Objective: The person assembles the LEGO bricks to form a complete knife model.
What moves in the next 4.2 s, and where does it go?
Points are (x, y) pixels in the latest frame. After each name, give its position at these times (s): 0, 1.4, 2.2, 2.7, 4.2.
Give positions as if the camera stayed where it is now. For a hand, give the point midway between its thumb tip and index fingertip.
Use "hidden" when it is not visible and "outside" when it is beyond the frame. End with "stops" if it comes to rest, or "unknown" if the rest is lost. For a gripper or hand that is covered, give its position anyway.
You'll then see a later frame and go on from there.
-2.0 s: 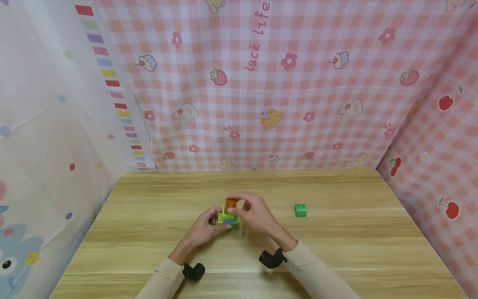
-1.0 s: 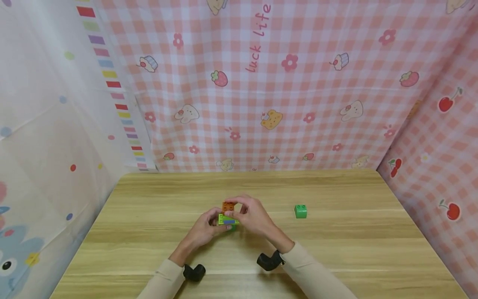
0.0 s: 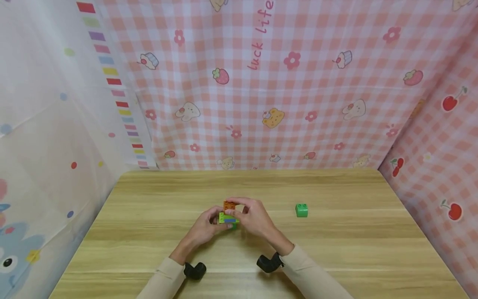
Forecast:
right hand: (225, 204) (225, 206) (228, 204) (257, 197) (294, 203)

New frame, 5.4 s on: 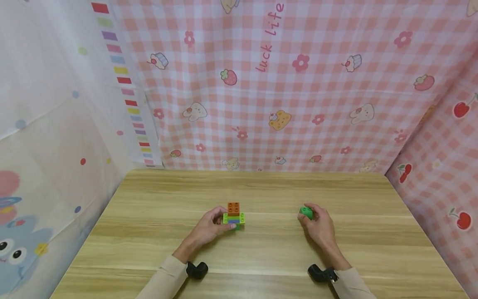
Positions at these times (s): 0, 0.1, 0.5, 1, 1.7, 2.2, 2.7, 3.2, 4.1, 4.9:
curved green LEGO brick: (306, 213) (306, 213) (303, 211) (290, 203) (272, 192) (250, 193) (239, 197) (234, 203) stops
right hand: (299, 206) (299, 207) (298, 205) (286, 199) (268, 189) (248, 190) (237, 195) (232, 199) stops

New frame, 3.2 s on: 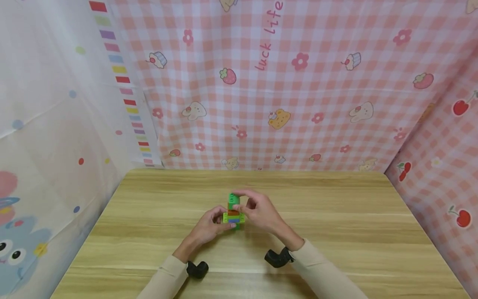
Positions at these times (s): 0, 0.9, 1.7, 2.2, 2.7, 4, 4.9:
orange LEGO brick: (233, 213) (232, 213) (233, 213) (233, 214) (232, 214) (232, 213) (240, 203)
curved green LEGO brick: (234, 202) (233, 202) (233, 203) (233, 203) (232, 203) (233, 204) (240, 193)
left hand: (232, 216) (233, 217) (233, 217) (233, 217) (233, 217) (232, 217) (235, 207)
right hand: (231, 198) (231, 200) (231, 200) (231, 200) (232, 201) (232, 204) (242, 196)

